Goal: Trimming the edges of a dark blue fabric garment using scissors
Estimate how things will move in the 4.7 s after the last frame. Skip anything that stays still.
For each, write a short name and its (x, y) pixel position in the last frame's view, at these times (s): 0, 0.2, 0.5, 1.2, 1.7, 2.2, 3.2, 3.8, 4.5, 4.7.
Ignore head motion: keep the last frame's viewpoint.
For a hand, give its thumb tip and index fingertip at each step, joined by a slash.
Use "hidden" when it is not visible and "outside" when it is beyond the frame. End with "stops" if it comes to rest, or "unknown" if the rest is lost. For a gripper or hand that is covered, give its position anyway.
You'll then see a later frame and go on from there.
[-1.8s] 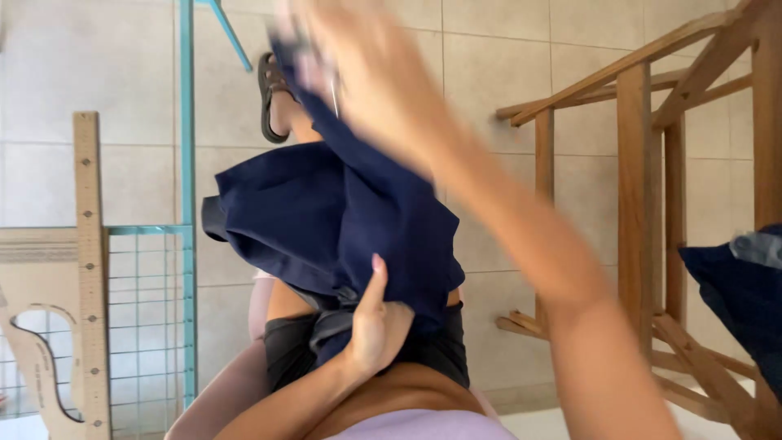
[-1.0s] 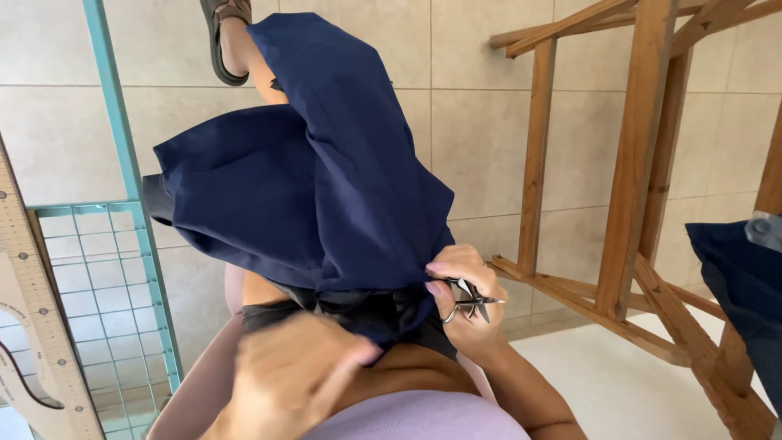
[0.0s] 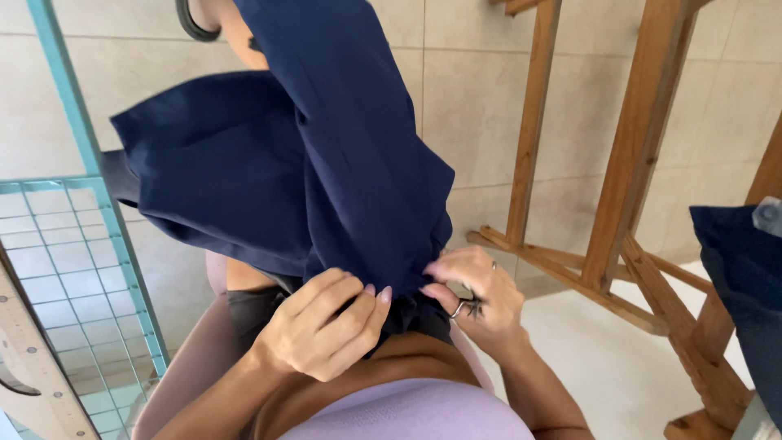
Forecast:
dark blue lined garment: (342, 165) (349, 164) (345, 160) (348, 162) (356, 159) (356, 160) (352, 163) (352, 151) (362, 177) (365, 183)
small metal scissors: (468, 306) (496, 328) (467, 302) (469, 285) (480, 289) (471, 312) (460, 300) (475, 258) (481, 351) (574, 383)
left hand: (381, 295)/(384, 296) (378, 294)/(379, 295) (379, 297)/(377, 304) (375, 305)/(372, 313) (375, 310)/(372, 316) (380, 304)/(375, 314) (395, 279)/(401, 266) (392, 267)/(392, 274) (398, 347)/(397, 342) (399, 338)/(398, 331)
right hand: (424, 287)/(430, 272) (438, 312)/(452, 283) (410, 291)/(429, 288) (404, 295)/(424, 274) (417, 294)/(445, 271) (403, 331)/(426, 274) (431, 279)/(423, 270) (426, 248)/(439, 242) (449, 322)/(442, 322) (557, 430)/(473, 376)

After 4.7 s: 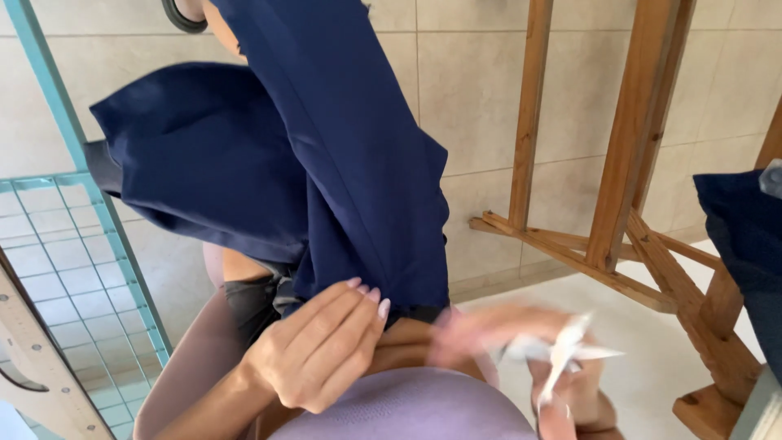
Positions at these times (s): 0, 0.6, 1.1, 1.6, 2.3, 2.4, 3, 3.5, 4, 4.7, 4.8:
dark blue lined garment: (340, 156) (342, 154) (342, 151) (342, 152) (345, 152) (347, 150) (328, 110) outside (307, 144) stops
small metal scissors: (565, 352) (420, 348) (417, 342) (416, 339) (425, 341) (487, 356) (453, 53) outside (466, 229) (406, 305) (408, 307)
left hand: (382, 315)/(382, 308) (368, 321)/(377, 303) (372, 325)/(381, 305) (379, 324)/(385, 305) (375, 325)/(385, 302) (364, 315)/(381, 290) (152, 103)/outside unknown
right hand: (546, 400)/(462, 352) (399, 398)/(391, 391) (389, 393)/(393, 383) (382, 391)/(396, 375) (394, 385)/(410, 377) (432, 386)/(432, 345) (475, 63)/(461, 11) unknown

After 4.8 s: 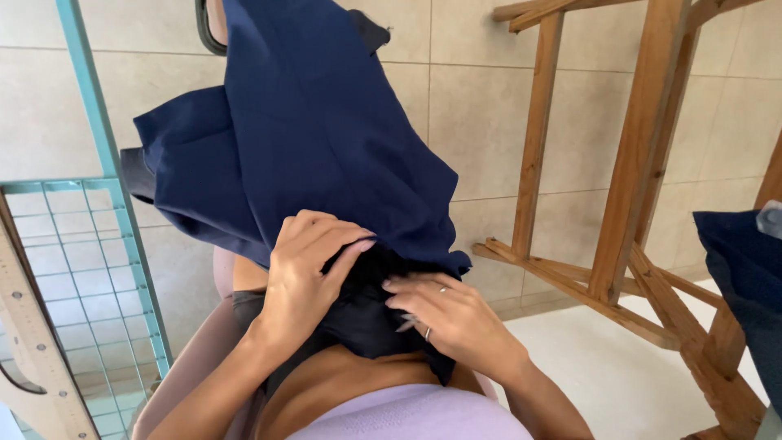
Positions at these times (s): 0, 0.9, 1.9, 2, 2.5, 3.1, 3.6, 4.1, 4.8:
small metal scissors: (413, 324) (431, 228) (397, 276) (397, 273) (399, 269) (400, 275) (399, 272) stops
left hand: (367, 240)/(369, 238) (382, 239)/(374, 228) (370, 220)/(379, 234) (369, 220)/(379, 234) (371, 221)/(381, 237) (371, 216)/(380, 236) (372, 219)/(380, 238) (372, 223)/(383, 235) (375, 225)/(384, 242)
right hand: (408, 303)/(393, 303) (394, 214)/(396, 200) (377, 316)/(372, 261) (377, 316)/(371, 260) (376, 301)/(374, 260) (379, 305)/(375, 270) (379, 300)/(374, 266) (374, 302)/(376, 272) (374, 296)/(380, 278)

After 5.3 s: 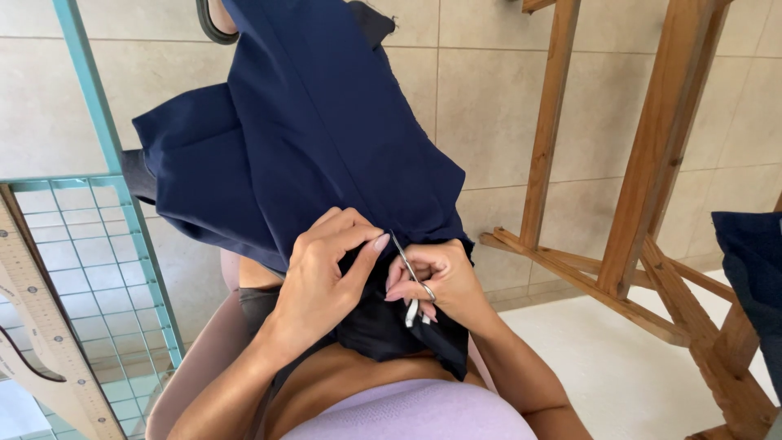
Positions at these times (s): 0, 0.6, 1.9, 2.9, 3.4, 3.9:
small metal scissors: (412, 274) (433, 258) (459, 303) (411, 304) (410, 299) (411, 290)
left hand: (381, 237)/(388, 253) (382, 247)/(386, 243) (396, 276)/(398, 276) (395, 283)/(379, 302) (396, 282)/(371, 319) (398, 284)/(366, 311)
right hand: (385, 297)/(393, 286) (394, 245)/(397, 240) (413, 327)/(416, 299) (389, 327)/(393, 329) (387, 321)/(396, 326) (391, 310)/(399, 320)

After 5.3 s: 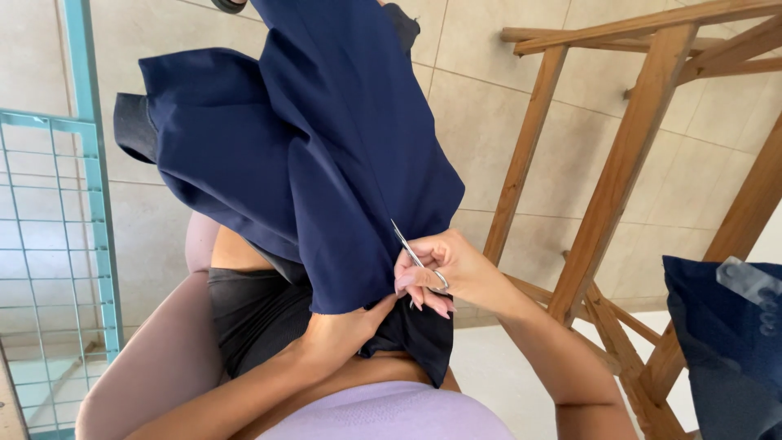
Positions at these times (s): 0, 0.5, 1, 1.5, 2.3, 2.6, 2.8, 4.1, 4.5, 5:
small metal scissors: (417, 259) (412, 248) (408, 238) (408, 237) (404, 227) (403, 223) (402, 218) (393, 191) (392, 187) (390, 179)
left hand: (396, 288)/(381, 286) (401, 289)/(396, 278) (402, 289)/(398, 274) (403, 288)/(398, 263) (406, 295)/(391, 262) (408, 296)/(391, 257) (409, 296)/(389, 256) (412, 301)/(391, 264) (412, 302)/(385, 258) (413, 304)/(383, 269)
right hand: (395, 277)/(404, 290) (390, 267)/(400, 280) (387, 258)/(399, 271) (387, 252)/(397, 270) (381, 244)/(394, 261) (379, 235)/(394, 254) (379, 233)/(394, 250) (370, 207)/(385, 224) (368, 199)/(384, 222) (366, 189)/(382, 212)

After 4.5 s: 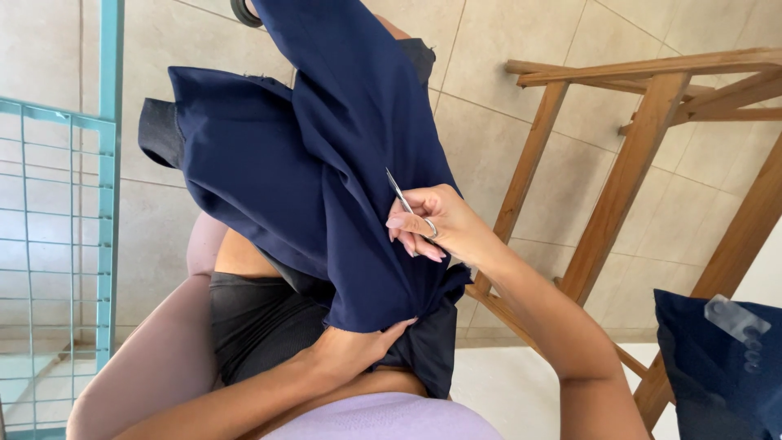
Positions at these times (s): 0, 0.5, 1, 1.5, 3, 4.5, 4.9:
small metal scissors: (408, 207) (406, 199) (476, 193) (467, 152) (420, 319) (393, 285) (394, 277)
left hand: (415, 318)/(391, 273) (415, 320)/(387, 284) (409, 321)/(395, 304) (336, 171)/(294, 146) (368, 269)/(366, 269) (364, 290)/(370, 280) (364, 297)/(367, 302)
right hand: (385, 216)/(397, 239) (383, 207)/(395, 230) (433, 201)/(437, 193) (438, 143)/(455, 135) (402, 364)/(390, 322) (370, 305)/(378, 302) (373, 296)/(380, 296)

